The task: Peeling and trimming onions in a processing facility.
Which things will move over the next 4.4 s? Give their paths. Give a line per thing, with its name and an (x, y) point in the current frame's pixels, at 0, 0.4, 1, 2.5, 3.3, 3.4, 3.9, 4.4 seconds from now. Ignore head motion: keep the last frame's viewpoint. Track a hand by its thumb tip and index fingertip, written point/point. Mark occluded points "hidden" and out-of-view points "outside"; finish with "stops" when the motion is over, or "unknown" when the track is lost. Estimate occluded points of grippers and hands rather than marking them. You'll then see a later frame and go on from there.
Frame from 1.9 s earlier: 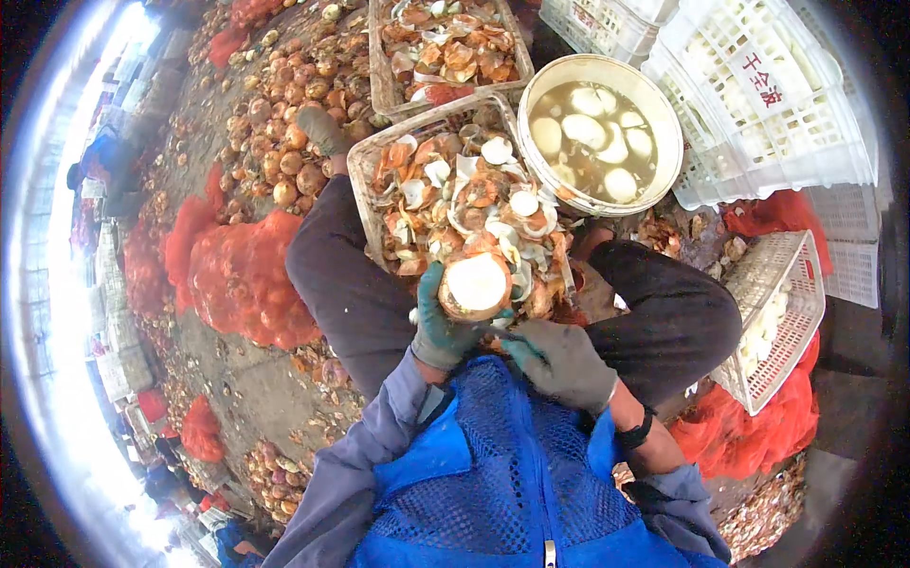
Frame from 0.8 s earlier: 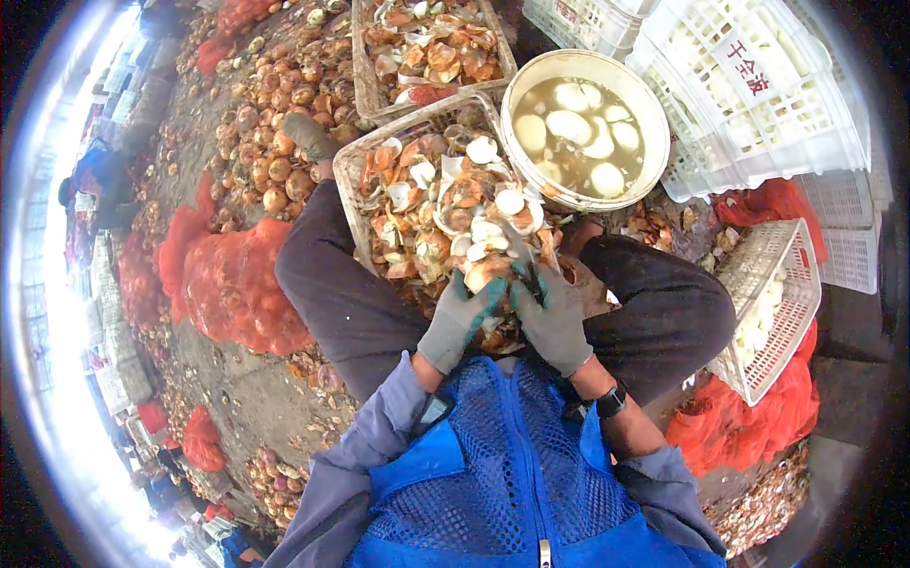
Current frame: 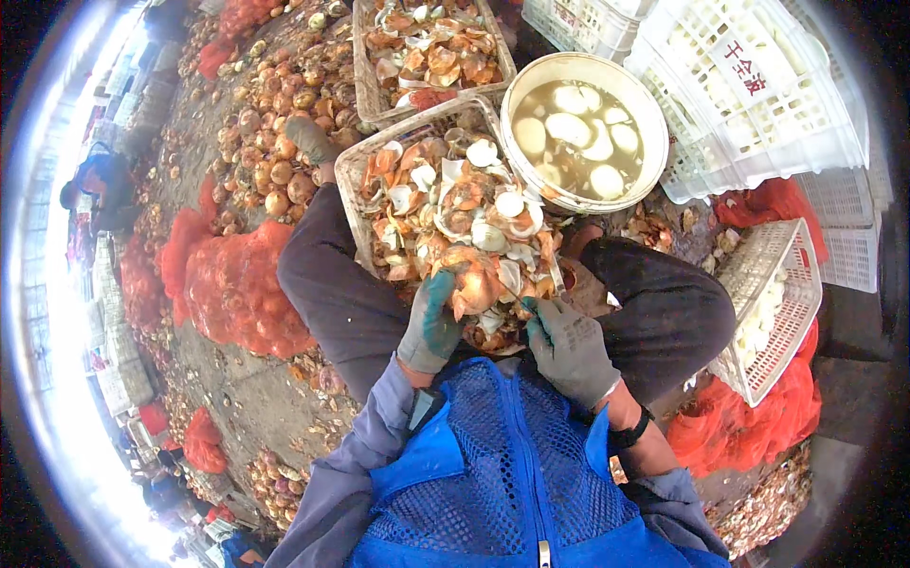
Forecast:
large onion: (469, 284) (467, 283) (466, 282) (458, 271) (456, 285) (455, 287) (471, 298) (483, 309)
wooden-handled knife: (518, 302) (518, 308) (515, 306) (501, 294) (506, 288) (504, 286) (519, 292) (504, 309)
left hand: (440, 274)/(465, 257) (471, 292)/(469, 273) (472, 283)/(472, 271) (476, 278)/(446, 241) (424, 272)/(461, 249) (425, 275)/(462, 252) (439, 292)/(480, 265) (477, 320)/(489, 279)
right hand: (537, 333)/(532, 310) (535, 334)/(534, 312) (528, 327)/(531, 308) (510, 317)/(517, 304) (511, 318)/(511, 294) (510, 314)/(512, 280) (512, 305)/(508, 323) (508, 325)/(508, 339)

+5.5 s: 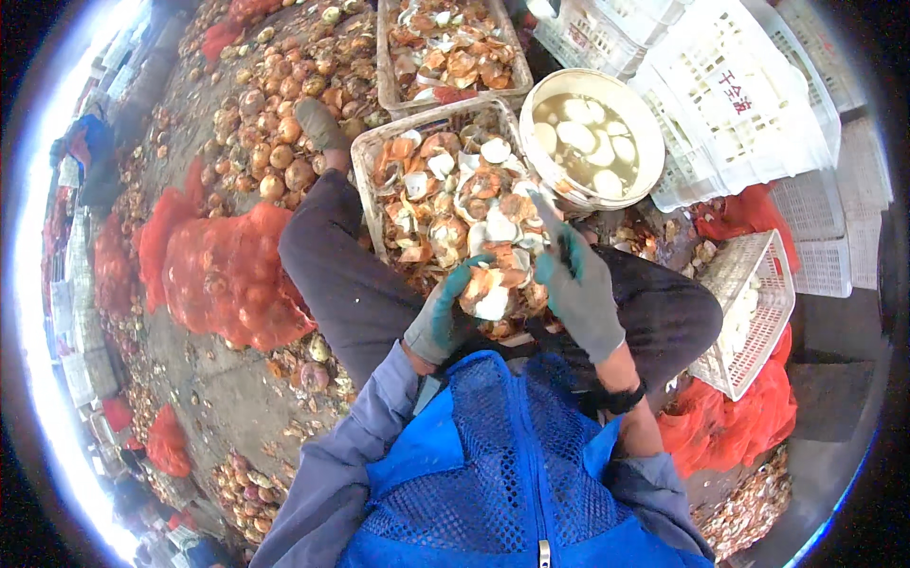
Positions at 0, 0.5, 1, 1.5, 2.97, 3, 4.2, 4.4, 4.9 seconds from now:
large onion: (486, 291) (494, 288) (489, 288) (477, 274) (481, 266) (480, 266) (492, 272) (499, 279) (506, 284)
wooden-handled knife: (555, 236) (544, 261) (542, 271) (516, 279) (516, 254) (513, 254) (540, 254) stops
left hand: (463, 265)/(497, 261) (463, 268)/(493, 251) (482, 282)/(478, 253) (484, 276)/(461, 238) (445, 257)/(474, 245) (448, 258)/(474, 243) (458, 261)/(489, 248) (470, 266)/(495, 253) (490, 270)/(497, 257)
right hand: (543, 256)/(551, 236) (530, 274)/(530, 281) (535, 279)/(527, 272) (513, 303)/(520, 257) (516, 286)/(519, 259) (514, 286)/(518, 257) (531, 267)/(520, 268) (532, 258)/(524, 262) (528, 265)/(540, 257)

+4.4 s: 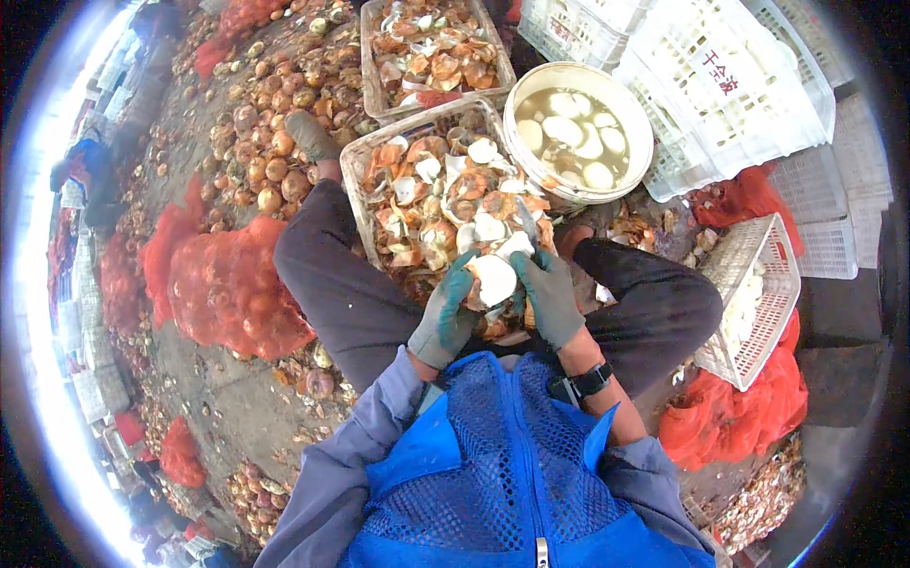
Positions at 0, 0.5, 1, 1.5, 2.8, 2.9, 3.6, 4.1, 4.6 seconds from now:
large onion: (489, 280) (495, 284) (493, 285) (489, 290) (474, 247) (475, 247) (477, 252) (498, 268) (505, 278)
wooden-handled knife: (535, 248) (531, 246) (529, 250) (563, 248) (499, 244) (500, 244) (546, 239) (544, 249) (546, 252)
left hand: (458, 268)/(484, 254) (478, 271)/(487, 258) (491, 279)/(479, 260) (459, 276)/(487, 260) (453, 237)/(478, 225) (453, 238)/(477, 225) (442, 241)/(474, 227) (468, 253)/(491, 238) (481, 267)/(495, 243)
right hand: (520, 257)/(513, 261) (516, 264)/(529, 255) (513, 269)/(520, 263) (542, 256)/(532, 265) (499, 265)/(509, 227) (500, 266)/(509, 229) (541, 250)/(530, 241) (529, 256)/(528, 264) (529, 269)/(517, 255)

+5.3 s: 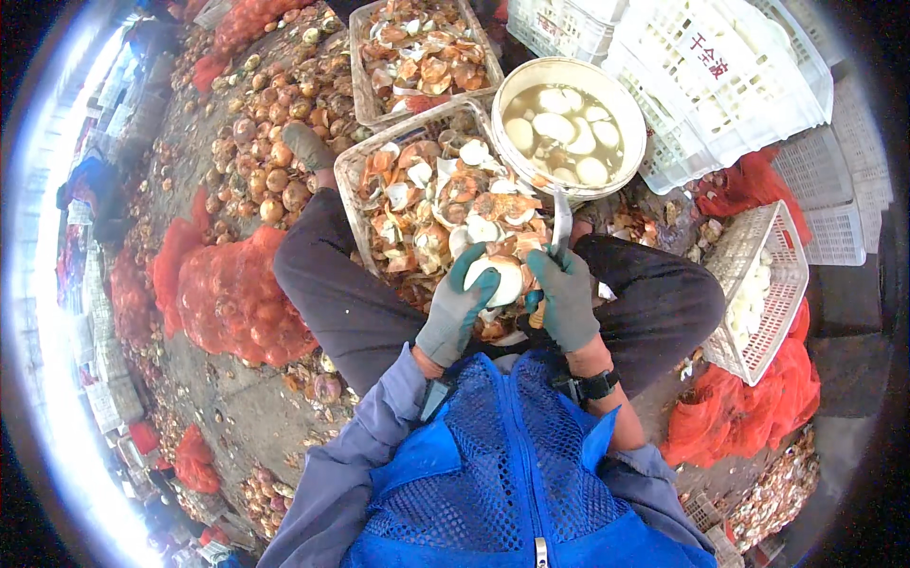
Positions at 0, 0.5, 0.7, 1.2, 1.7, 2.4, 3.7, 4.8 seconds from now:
large onion: (495, 280) (472, 271) (477, 271) (480, 277) (481, 277) (485, 278) (483, 271) (480, 265)
wooden-handled knife: (557, 247) (583, 247) (559, 243) (507, 283) (507, 286) (538, 265) (545, 250) (530, 242)
left hand: (493, 272)/(485, 249) (430, 261)/(477, 247) (440, 266)/(476, 239) (487, 287)/(470, 236) (500, 292)/(476, 242) (474, 278)/(479, 241) (456, 261)/(486, 239) (453, 260)/(477, 240)
right hand: (529, 256)/(530, 269) (570, 240)/(561, 254) (543, 254)/(543, 257) (515, 313)/(525, 253) (513, 312)/(519, 260) (538, 281)/(535, 284) (538, 260)/(527, 250) (530, 259)/(529, 245)

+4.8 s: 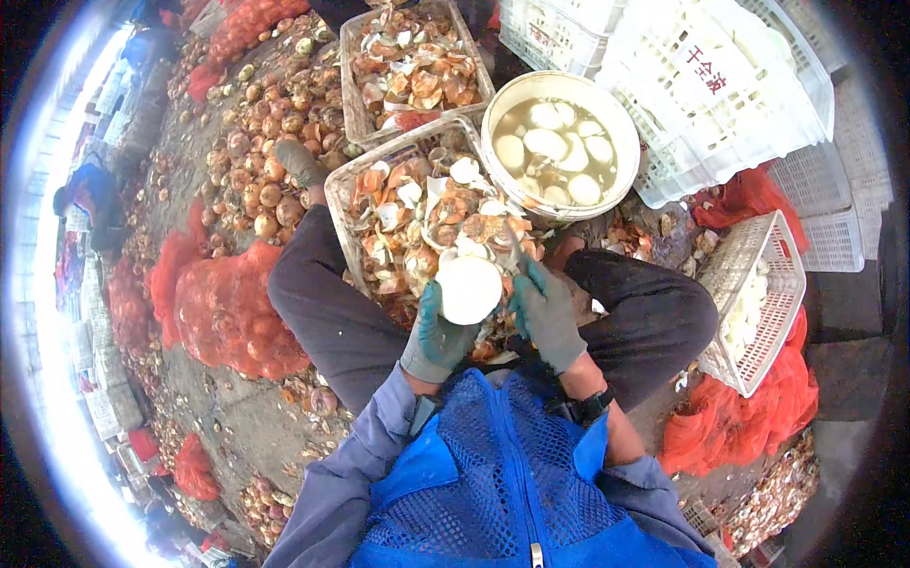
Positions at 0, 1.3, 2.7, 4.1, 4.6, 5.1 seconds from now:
wooden-handled knife: (520, 263) (514, 291) (515, 285) (559, 254) (526, 280) (519, 272)
left hand: (441, 286)/(466, 263) (468, 298)/(470, 263) (453, 301)/(471, 267) (457, 285)/(480, 264) (413, 271)/(459, 258) (413, 265)/(456, 252)
right hand: (519, 281)/(519, 266) (516, 313)/(521, 278) (516, 307)/(518, 290) (543, 267)/(530, 272) (516, 297)/(521, 265) (515, 294)/(527, 255)

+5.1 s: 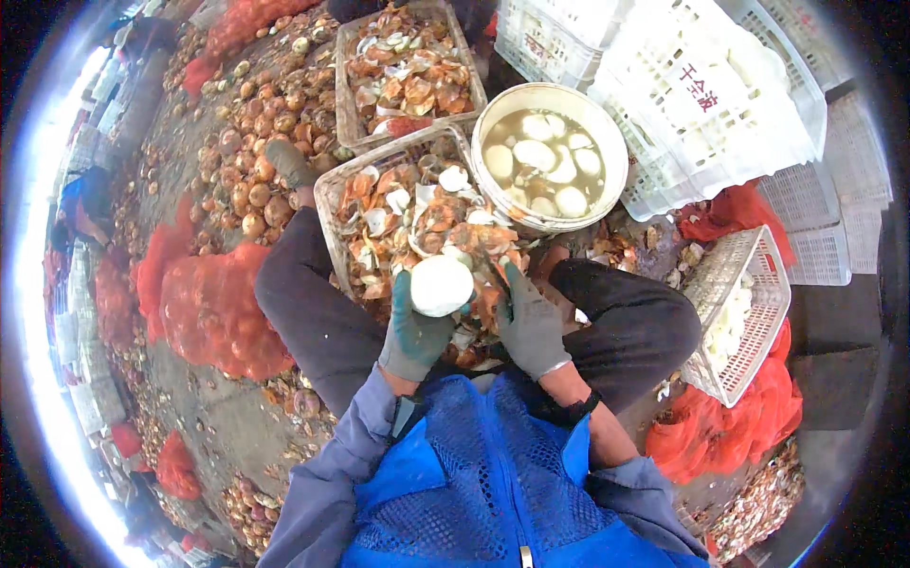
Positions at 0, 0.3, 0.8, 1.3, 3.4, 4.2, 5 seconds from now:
large onion: (441, 285) (483, 218) hidden hidden hidden hidden hidden
wooden-handled knife: (505, 281) (520, 290) (523, 279) (517, 270) (545, 275) (542, 272) (537, 272)
brown onion: hidden hidden hidden hidden hidden (309, 323) (343, 320)
left hand: (400, 271)/(443, 259) (477, 214)/(494, 199) (332, 203)/(351, 183) (281, 318)/(286, 313) (292, 355)/(298, 364) (316, 324)/(293, 325) (345, 328)/(330, 320)
right hand: (500, 302)/(513, 264) (513, 303)/(518, 281) (511, 302)/(511, 276) (509, 299)/(519, 280) (536, 294)/(542, 291) (527, 300)/(537, 285) (522, 291)/(529, 289)

